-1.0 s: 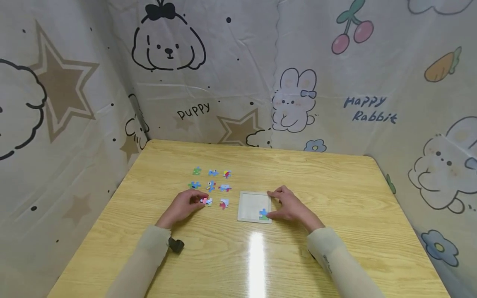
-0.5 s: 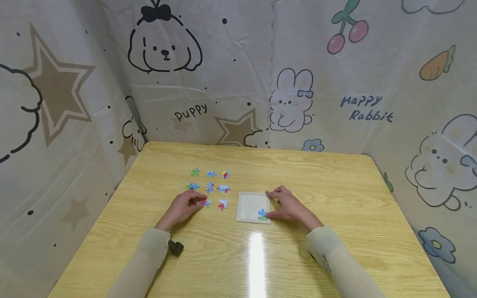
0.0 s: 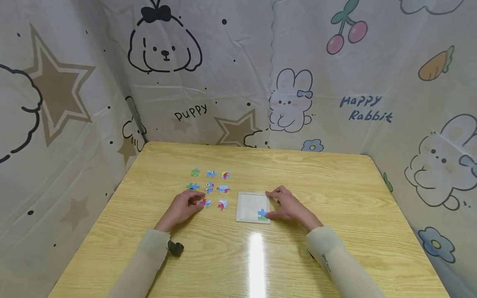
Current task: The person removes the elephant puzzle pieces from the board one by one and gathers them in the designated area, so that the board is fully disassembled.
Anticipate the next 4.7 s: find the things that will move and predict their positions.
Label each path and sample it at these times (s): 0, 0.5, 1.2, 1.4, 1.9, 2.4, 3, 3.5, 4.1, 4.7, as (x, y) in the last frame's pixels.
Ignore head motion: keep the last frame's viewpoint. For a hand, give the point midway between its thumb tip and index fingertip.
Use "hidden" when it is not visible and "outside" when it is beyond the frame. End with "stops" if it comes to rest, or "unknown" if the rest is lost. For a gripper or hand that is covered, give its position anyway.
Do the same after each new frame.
blue and green puzzle piece: (262, 214) (262, 214) (262, 214) (262, 215) (262, 214) (264, 214) (265, 213) (264, 214) (257, 212) (233, 205)
left hand: (205, 199) (219, 200) (258, 214) (258, 215) (258, 215) (261, 213) (261, 212) (260, 212) (254, 208) (230, 204)

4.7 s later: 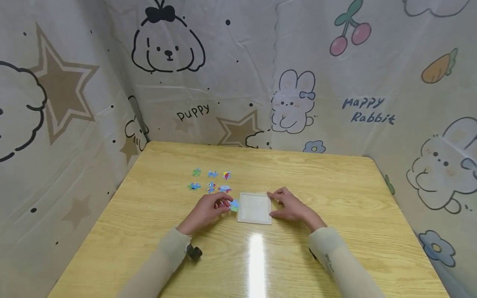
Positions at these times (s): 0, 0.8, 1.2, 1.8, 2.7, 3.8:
blue and green puzzle piece: (234, 205) (201, 201) (193, 201) stops
left hand: (231, 204) (199, 200) (191, 198) stops

